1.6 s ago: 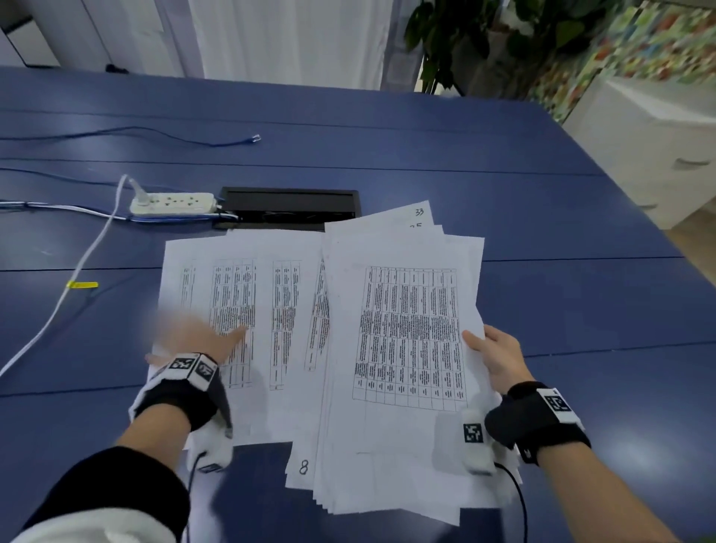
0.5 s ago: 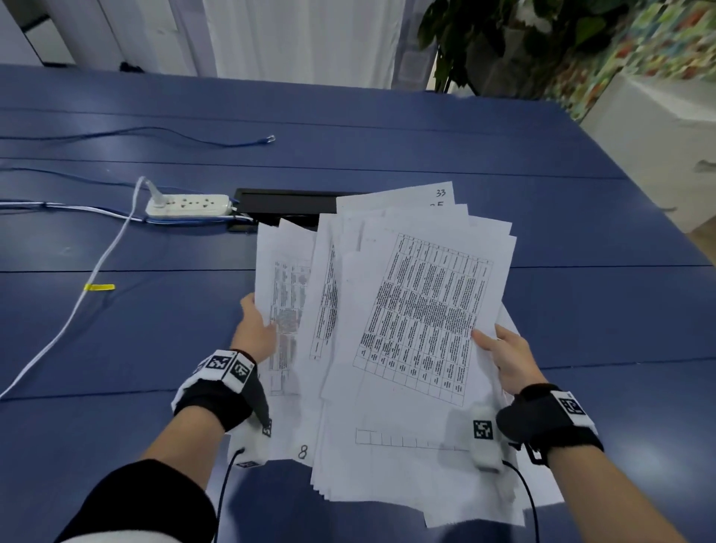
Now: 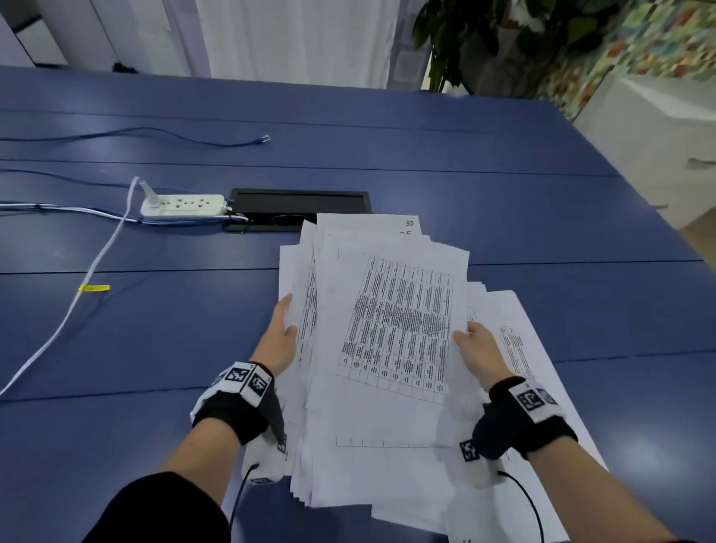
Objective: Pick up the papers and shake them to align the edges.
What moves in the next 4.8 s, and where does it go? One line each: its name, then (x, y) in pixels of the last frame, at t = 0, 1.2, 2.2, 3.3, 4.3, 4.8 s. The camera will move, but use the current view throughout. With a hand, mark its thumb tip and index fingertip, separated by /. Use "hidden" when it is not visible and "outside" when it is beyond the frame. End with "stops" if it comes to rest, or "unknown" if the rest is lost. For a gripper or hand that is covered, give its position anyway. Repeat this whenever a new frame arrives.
stack of printed white papers: (383, 358) (367, 362) (371, 364) (385, 379) (392, 379) (382, 371)
left hand: (294, 325)/(290, 296) (304, 344)/(288, 306) (320, 333)/(307, 335) (321, 345)/(293, 318) (325, 347)/(320, 335) (327, 347)/(319, 329)
right hand: (456, 330)/(456, 323) (490, 342)/(527, 345) (489, 346)/(492, 340) (465, 338)/(455, 349) (488, 349)/(498, 354) (468, 343)/(473, 343)

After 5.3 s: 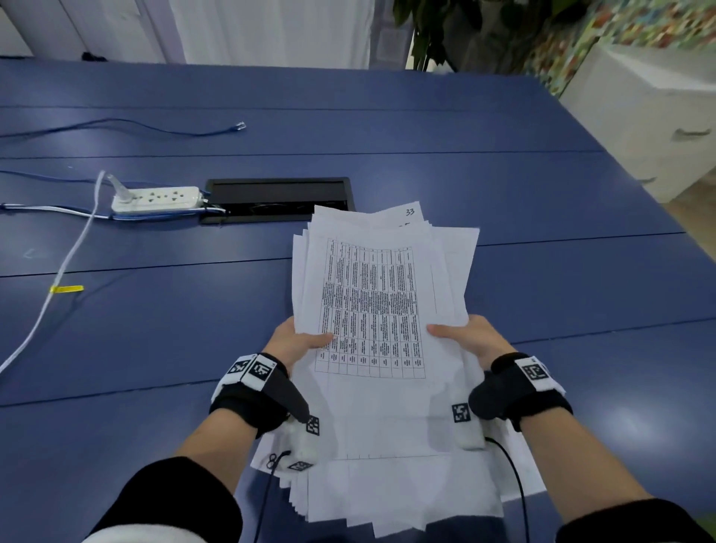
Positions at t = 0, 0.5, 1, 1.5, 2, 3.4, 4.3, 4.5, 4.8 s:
stack of printed white papers: (378, 353) (373, 102) (363, 123) (363, 130) (353, 140) (354, 108) (341, 107) (344, 125) (348, 95)
left hand: (331, 338)/(321, 319) (290, 173)/(270, 141) (299, 152)/(267, 114) (307, 194)/(286, 160) (312, 206)/(296, 186) (307, 127)/(280, 107) (301, 146)/(280, 121) (303, 183)/(288, 164) (291, 146)/(278, 134)
right hand: (426, 328)/(431, 325) (434, 191)/(451, 166) (438, 167)/(450, 140) (443, 153)/(454, 121) (408, 201)/(413, 181) (416, 137)/(429, 115) (423, 117)/(452, 70) (390, 186)/(396, 163) (398, 146)/(409, 131)

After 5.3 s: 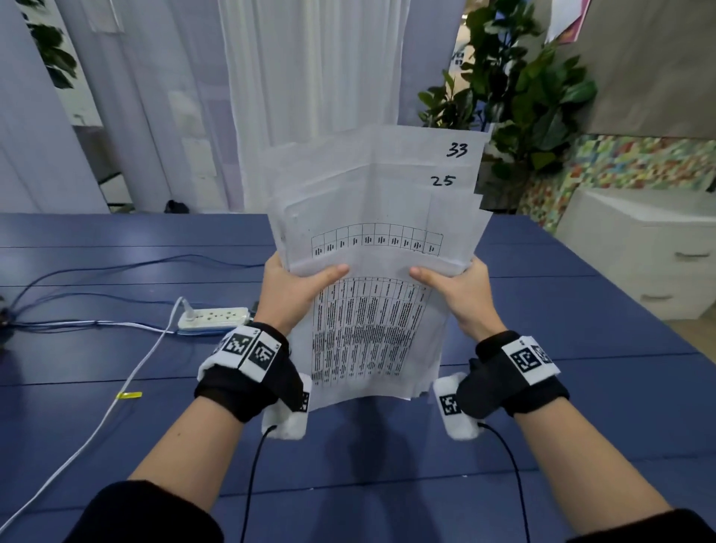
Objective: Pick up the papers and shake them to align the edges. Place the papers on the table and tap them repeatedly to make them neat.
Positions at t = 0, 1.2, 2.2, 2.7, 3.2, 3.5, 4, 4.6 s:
stack of printed white papers: (371, 274) (337, 366) (363, 448) (314, 408) (333, 413) (351, 445) (370, 451) (369, 441)
left hand: (347, 265)/(326, 243) (288, 336)/(285, 322) (327, 441)/(313, 421) (297, 424)/(264, 425) (316, 439)/(299, 424) (258, 453)/(238, 438) (256, 420)/(251, 426) (280, 420)/(280, 415)
right hand: (411, 272)/(425, 249) (404, 365)/(398, 348) (417, 439)/(418, 424) (406, 450)/(412, 443) (407, 459)/(431, 433) (436, 471)/(461, 431) (467, 454)/(467, 427) (458, 440)/(457, 417)

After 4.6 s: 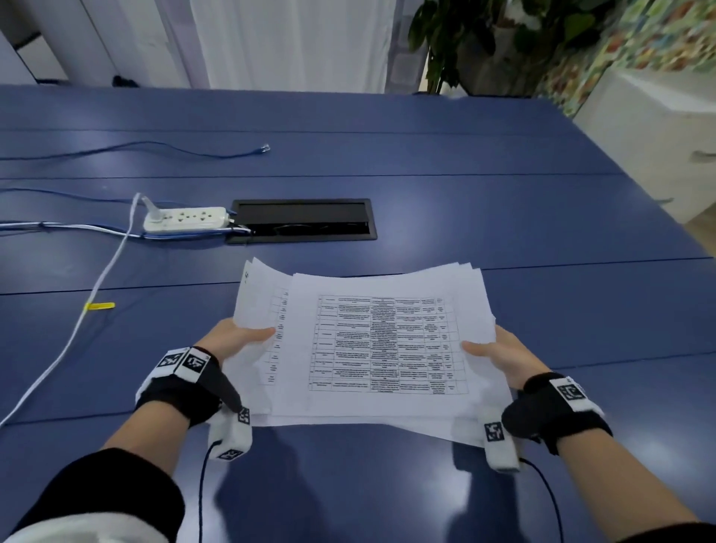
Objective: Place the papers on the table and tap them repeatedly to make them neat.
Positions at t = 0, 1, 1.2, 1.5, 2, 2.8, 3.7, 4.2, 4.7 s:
stack of printed white papers: (369, 347) (371, 322) (370, 310) (369, 256) (379, 238) (397, 262) (392, 252) (394, 334) (389, 359)
left hand: (274, 330)/(273, 324) (262, 347)/(260, 302) (260, 315)/(256, 297) (236, 262)/(230, 244) (259, 245)/(256, 220) (300, 275)/(296, 241) (279, 221)/(270, 209) (306, 295)/(292, 289) (295, 315)/(285, 312)
right hand: (461, 345)/(461, 323) (476, 318)/(482, 297) (471, 293)/(481, 278) (492, 242)/(496, 224) (497, 222)/(502, 207) (490, 281)/(492, 259) (487, 238)/(495, 221) (473, 312)/(481, 305) (471, 345)/(470, 342)

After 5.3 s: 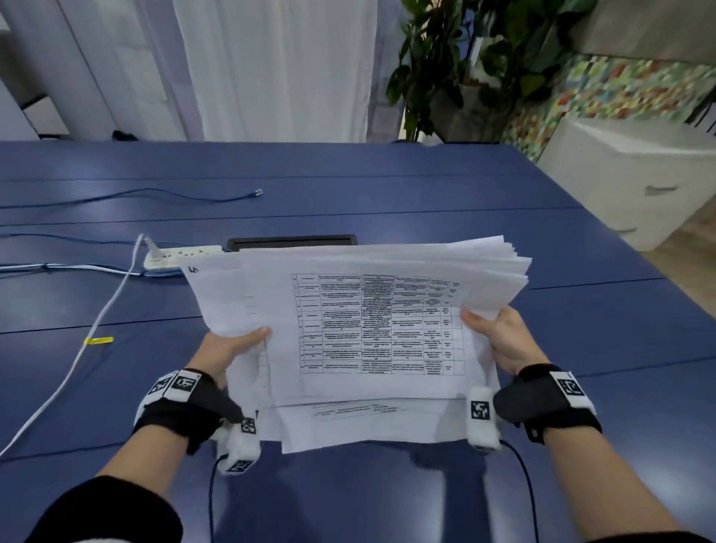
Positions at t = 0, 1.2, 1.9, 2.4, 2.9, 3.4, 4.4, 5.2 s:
stack of printed white papers: (364, 333) (362, 288) (362, 294) (370, 281) (362, 301) (371, 290) (359, 289) (357, 329)
left hand: (270, 330)/(262, 323) (277, 294)/(273, 283) (274, 301)/(270, 269) (281, 276)/(274, 257) (248, 281)/(249, 269) (233, 250)/(268, 257) (275, 279)/(269, 268) (325, 340)/(327, 343)
right hand: (458, 309)/(456, 296) (452, 290)/(451, 274) (453, 299)/(453, 278) (456, 285)/(460, 268) (451, 293)/(459, 275) (460, 281)/(463, 261) (433, 285)/(436, 272) (400, 357)/(404, 370)

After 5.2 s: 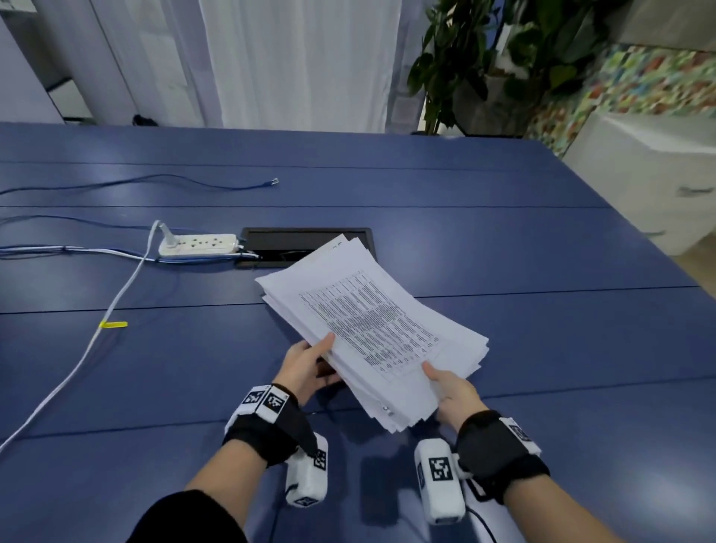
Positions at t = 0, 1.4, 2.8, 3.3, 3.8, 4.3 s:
stack of printed white papers: (369, 325) (394, 206) (383, 234) (385, 218) (383, 224) (397, 199)
left hand: (336, 335)/(338, 338) (323, 229)/(307, 205) (327, 208)/(286, 165) (327, 211)/(320, 192) (334, 249)/(318, 230) (323, 236)/(321, 216)
right hand: (413, 356)/(416, 368) (423, 260)/(429, 242) (429, 216)/(467, 186) (432, 212)/(444, 194) (421, 249)/(432, 231) (437, 241)/(448, 215)

